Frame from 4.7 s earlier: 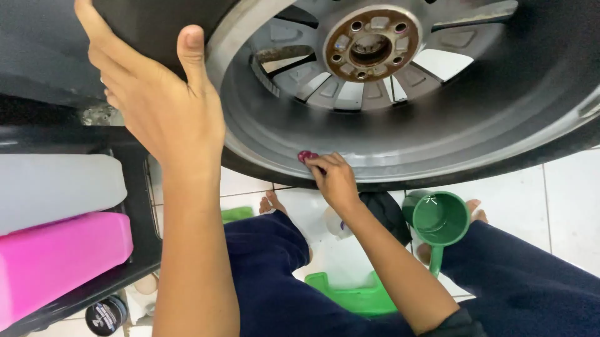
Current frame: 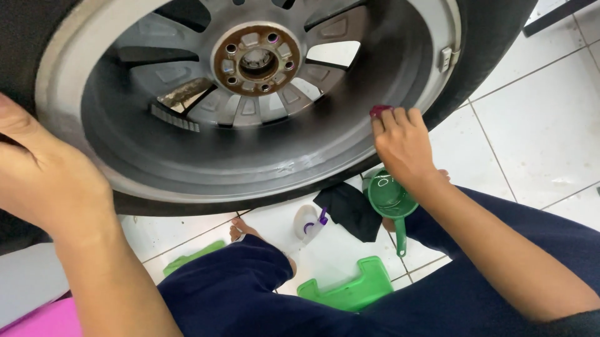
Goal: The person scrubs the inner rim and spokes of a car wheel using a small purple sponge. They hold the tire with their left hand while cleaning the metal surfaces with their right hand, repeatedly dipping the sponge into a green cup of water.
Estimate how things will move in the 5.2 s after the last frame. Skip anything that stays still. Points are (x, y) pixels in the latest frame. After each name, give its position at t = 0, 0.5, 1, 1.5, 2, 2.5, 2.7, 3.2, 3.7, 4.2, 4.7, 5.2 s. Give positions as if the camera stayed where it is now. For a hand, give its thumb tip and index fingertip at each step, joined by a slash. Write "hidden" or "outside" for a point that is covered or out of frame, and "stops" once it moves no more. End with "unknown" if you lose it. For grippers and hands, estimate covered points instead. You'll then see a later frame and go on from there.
small purple sponge: (380, 111) (357, 130) (319, 147) (286, 151) (260, 143) (245, 131) (237, 143) (235, 110) (235, 107) (238, 128) (243, 134) (245, 132)
right hand: (385, 120)/(384, 125) (364, 139)/(358, 129) (326, 153)/(318, 150) (290, 159)/(288, 154) (267, 148)/(263, 141) (252, 135)/(250, 131) (244, 147)/(241, 142) (243, 116)/(235, 111) (243, 111)/(238, 106) (245, 134)/(243, 129) (236, 136)/(236, 128) (238, 137)/(245, 124)

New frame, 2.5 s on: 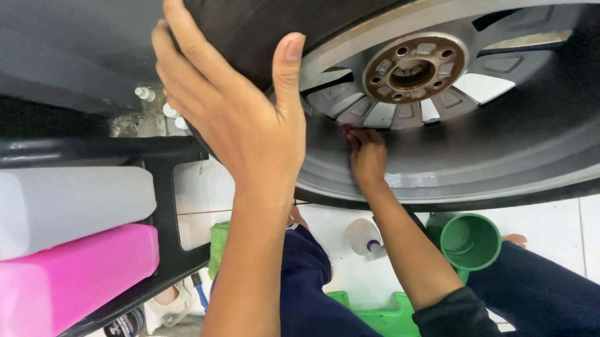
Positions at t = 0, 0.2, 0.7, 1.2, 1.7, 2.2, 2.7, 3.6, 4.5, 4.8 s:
small purple sponge: (347, 130) (336, 139) (351, 108) (352, 105) (344, 125) (345, 132) (348, 131) (358, 103) (364, 103) (341, 121)
left hand: (290, 39)/(170, 5) (287, 42)/outside (284, 42)/outside (285, 42)/outside (284, 40)/(169, 3) (284, 43)/(171, 8) (285, 42)/(169, 8) (285, 43)/(171, 2) (283, 41)/(170, 7) (284, 41)/(166, 9)
right hand: (353, 136)/(351, 131) (342, 145)/(340, 140) (355, 116)/(352, 109) (359, 111)/(355, 105) (349, 134)/(349, 128) (337, 132)/(340, 124) (340, 134)/(350, 124) (355, 111)/(358, 101) (366, 112)/(366, 103) (345, 124)/(341, 119)

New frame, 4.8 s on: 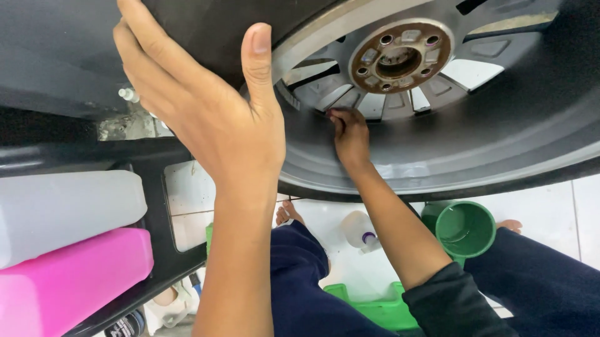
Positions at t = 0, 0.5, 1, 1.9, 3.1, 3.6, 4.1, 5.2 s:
small purple sponge: (331, 114) (345, 121) (347, 118) (358, 100) (353, 98) (348, 108) (338, 117) (357, 137)
left hand: (255, 31)/outside (259, 29)/(135, 8) (261, 28)/(135, 6) (253, 33)/(125, 2) (254, 32)/outside (259, 32)/(129, 1) (254, 35)/outside (250, 35)/outside
right hand: (336, 117)/(331, 113) (350, 123)/(345, 119) (350, 121)/(347, 116) (363, 109)/(360, 102) (358, 103)/(357, 101) (354, 109)/(352, 105) (340, 117)/(339, 114) (357, 140)/(357, 131)

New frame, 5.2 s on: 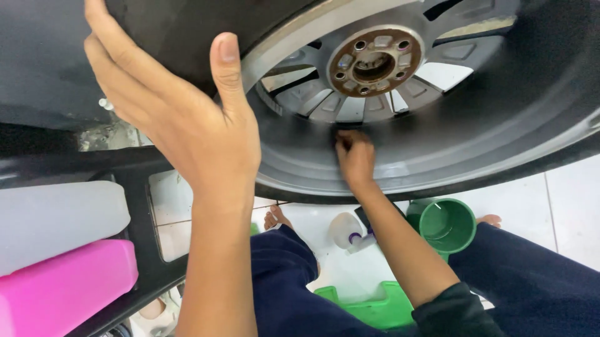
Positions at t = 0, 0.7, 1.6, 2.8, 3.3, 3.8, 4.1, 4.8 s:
small purple sponge: (341, 139) (375, 138) (379, 118) (376, 103) (381, 101) (382, 101) (382, 108) (376, 109)
left hand: (219, 42)/(95, 9) (202, 45)/(99, 21) (210, 47)/(101, 14) (214, 47)/(95, 18) (216, 50)/(95, 15) (216, 52)/(100, 14) (212, 50)/(97, 11) (216, 47)/(95, 19)
right hand: (341, 142)/(341, 133) (373, 144)/(373, 134) (383, 120)/(380, 118) (381, 108)/(377, 104) (385, 106)/(382, 106) (391, 109)/(386, 104) (390, 115)/(384, 110) (384, 116)/(379, 109)

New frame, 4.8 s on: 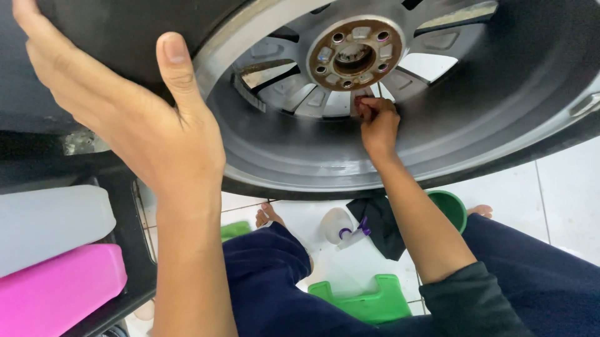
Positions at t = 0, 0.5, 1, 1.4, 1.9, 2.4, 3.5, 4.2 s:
small purple sponge: (361, 102) (363, 105) (353, 117) (348, 118) (361, 117) (365, 114) (298, 120) (311, 125)
left hand: (168, 43)/(27, 15) (166, 44)/(27, 14) (166, 44)/(27, 19) (165, 42)/(30, 23) (166, 44)/(34, 27) (172, 39)/(38, 24) (193, 38)/(46, 22) (199, 40)/(50, 24)
right hand: (370, 109)/(364, 101) (370, 107)/(367, 104) (354, 117)/(350, 113) (354, 123)/(349, 116) (365, 122)/(362, 113) (369, 113)/(365, 111) (306, 123)/(301, 115) (319, 128)/(314, 119)

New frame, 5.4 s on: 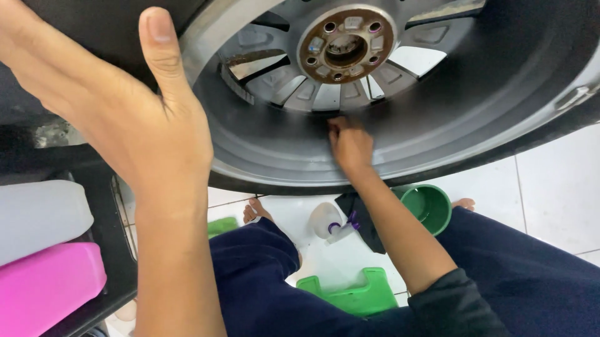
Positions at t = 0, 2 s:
small purple sponge: (334, 125) (426, 75)
right hand: (333, 134)/(332, 122) (430, 92)/(432, 81)

